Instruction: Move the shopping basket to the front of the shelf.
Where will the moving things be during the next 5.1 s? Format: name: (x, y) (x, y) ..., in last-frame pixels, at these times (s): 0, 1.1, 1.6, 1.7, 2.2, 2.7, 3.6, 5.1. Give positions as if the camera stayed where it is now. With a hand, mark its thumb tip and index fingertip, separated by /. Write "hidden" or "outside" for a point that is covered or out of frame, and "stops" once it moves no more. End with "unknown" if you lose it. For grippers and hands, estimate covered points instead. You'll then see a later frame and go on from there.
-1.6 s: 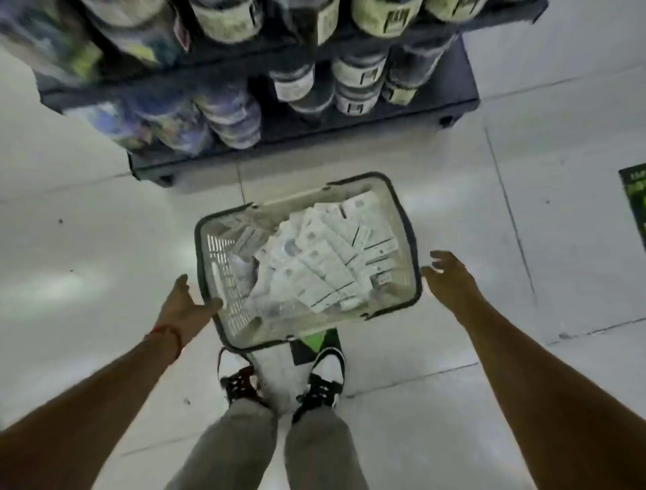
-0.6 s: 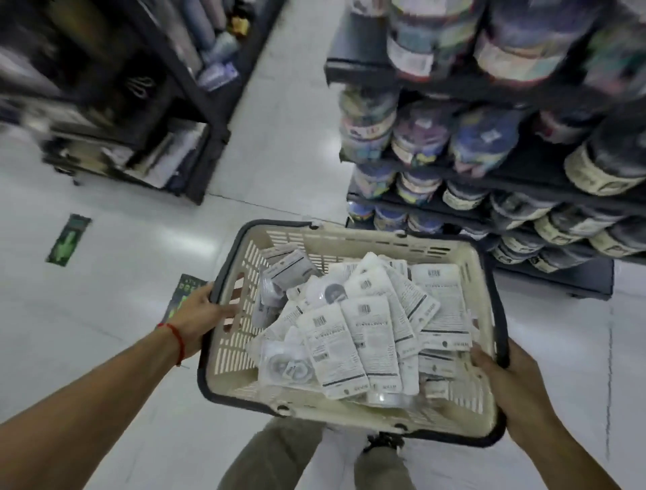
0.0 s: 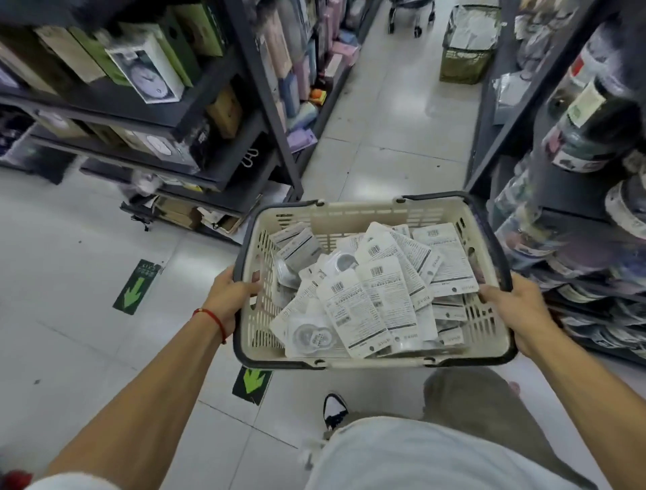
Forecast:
beige shopping basket: (373, 281) outside outside outside outside outside outside outside
left hand: (260, 292)/(260, 271) outside outside outside outside outside outside outside
right hand: (478, 288)/(474, 276) (463, 1)/outside outside outside outside outside outside outside/(472, 7)

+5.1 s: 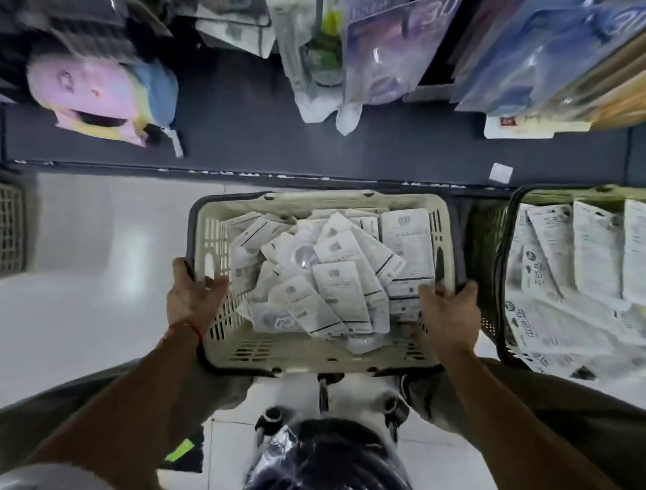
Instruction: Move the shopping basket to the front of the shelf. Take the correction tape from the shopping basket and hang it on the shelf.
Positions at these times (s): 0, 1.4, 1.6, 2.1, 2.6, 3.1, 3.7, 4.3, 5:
beige shopping basket: (325, 283) (314, 335) stops
white correction tape pack: (308, 306) (330, 269) (320, 244) (295, 228) (322, 239) (274, 231) (295, 185) (223, 89) outside
white correction tape pack: (343, 296) (343, 296) (343, 296) (360, 242) (342, 252) (300, 232) (310, 191) (254, 96) outside
white correction tape pack: hidden hidden hidden hidden hidden (353, 269) (317, 310) (244, 236) outside
white correction tape pack: hidden hidden hidden hidden hidden hidden (360, 325) (346, 244) outside
left hand: (222, 278)/(200, 273) (296, 293)/(298, 272) (280, 261)/(288, 262) (287, 289)/(283, 258) (303, 306)/(317, 271) (300, 295)/(280, 256) (321, 297)/(300, 245) (277, 242)/(252, 103) outside
right hand: (423, 284)/(449, 289) (323, 317)/(327, 285) (338, 303)/(325, 285) (367, 290)/(377, 281) (363, 267)/(350, 280) (379, 265)/(395, 251) (367, 261)/(365, 256) (393, 75)/(457, 173) outside

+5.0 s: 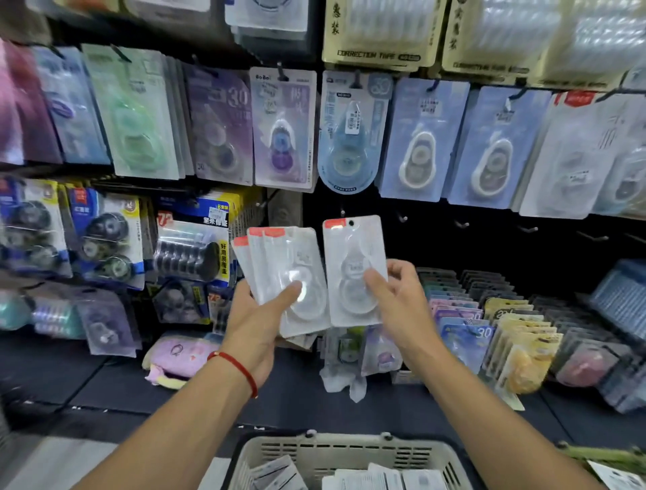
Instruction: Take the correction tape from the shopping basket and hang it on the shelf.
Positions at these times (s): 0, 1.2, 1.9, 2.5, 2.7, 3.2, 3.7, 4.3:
white correction tape pack: (246, 271) (241, 260) (252, 255) (228, 252) (221, 251) (232, 259) (265, 263) (269, 275)
white correction tape pack: (260, 275) (255, 262) (286, 266) (265, 261) (257, 261) (263, 267) (305, 269) (345, 254)
white correction tape pack: (298, 281) (285, 274) (337, 266) (344, 251) (341, 256) (337, 231) (335, 206) (335, 206)
white correction tape pack: (355, 271) (340, 225) (339, 202) (339, 202) (339, 202) hidden hidden hidden
left hand: (299, 284)/(280, 265) (289, 288)/(255, 254) (288, 273)/(262, 253) (265, 270)/(235, 247) (256, 272)/(229, 248) (266, 273)/(243, 253) (302, 276)/(273, 260) (278, 291)/(260, 263)
right hand: (367, 269)/(374, 267) (353, 242)/(359, 240) (344, 271)/(347, 266) (352, 256)/(355, 256) (351, 258)/(352, 259) (344, 238)/(349, 242) (310, 272)/(304, 272) (350, 251)/(345, 249)

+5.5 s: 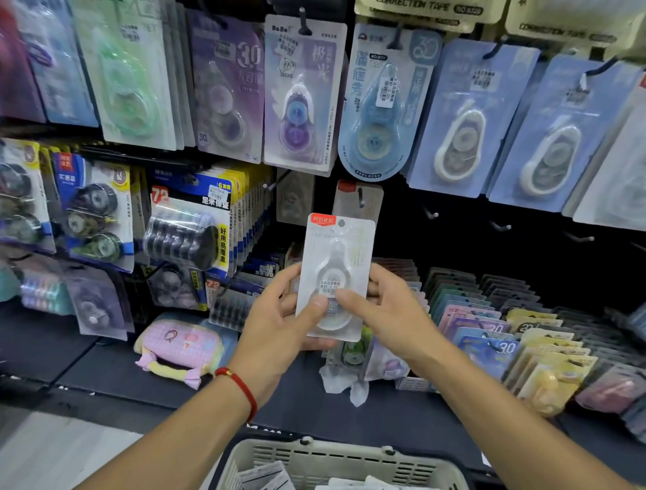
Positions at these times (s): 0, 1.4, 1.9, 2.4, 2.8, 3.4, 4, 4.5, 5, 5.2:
white correction tape pack: (335, 278) (354, 264) stops
left hand: (328, 298)/(316, 265) (285, 438)/(293, 425) outside outside outside outside outside outside outside outside
right hand: (337, 287)/(335, 267) (400, 370)/(401, 382) outside outside outside outside outside outside outside outside

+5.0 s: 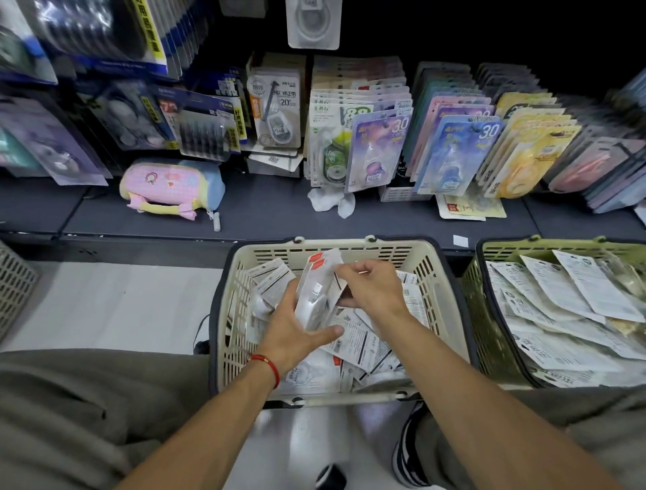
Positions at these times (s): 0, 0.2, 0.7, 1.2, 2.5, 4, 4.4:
white correction tape pack: (311, 291) (305, 289) (264, 288) (247, 248) (216, 49) (213, 20) (224, 45)
white correction tape pack: (323, 289) (314, 287) (273, 289) (258, 249) (230, 52) (195, 29) (224, 57)
white correction tape pack: hidden hidden (300, 293) (285, 252) outside outside outside
white correction tape pack: hidden hidden (343, 341) (386, 255) outside outside outside
left hand: (348, 327)/(317, 276) (336, 324)/(306, 279) (310, 316)/(287, 288) (292, 276)/(255, 236) (271, 59)/(246, 34) (237, 25)/(205, 7) (223, 44)/(203, 21)
right hand: (333, 268)/(339, 276) (323, 265)/(333, 278) (351, 369)/(348, 326) (382, 245)/(388, 239) (328, 16)/outside (259, 61)/(262, 54) outside

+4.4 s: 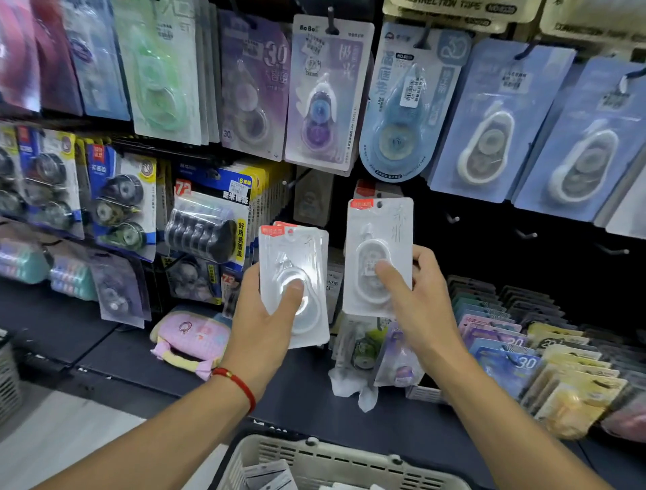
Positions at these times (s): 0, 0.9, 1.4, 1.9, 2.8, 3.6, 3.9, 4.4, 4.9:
white correction tape pack: (297, 278) (304, 287) (288, 269) (290, 273) (370, 261) (367, 229) (369, 216) (369, 225) (369, 225)
white correction tape pack: (294, 287) (310, 291) (332, 285) (375, 255) (380, 192) hidden hidden hidden hidden
white correction tape pack: (378, 258) (379, 231) (377, 190) (377, 190) hidden hidden hidden hidden hidden
left hand: (296, 279)/(286, 259) (315, 288)/(298, 271) (331, 295)/(298, 270) (300, 293)/(279, 265) (334, 331)/(330, 271) (288, 306)/(295, 258) (261, 302)/(261, 247) (275, 357)/(290, 313) outside
right hand: (379, 258)/(391, 248) (376, 262)/(393, 260) (338, 305)/(342, 286) (382, 258)/(387, 255) (385, 277)/(378, 275) (355, 283)/(357, 246) (359, 259)/(361, 225) (372, 353)/(365, 354) outside

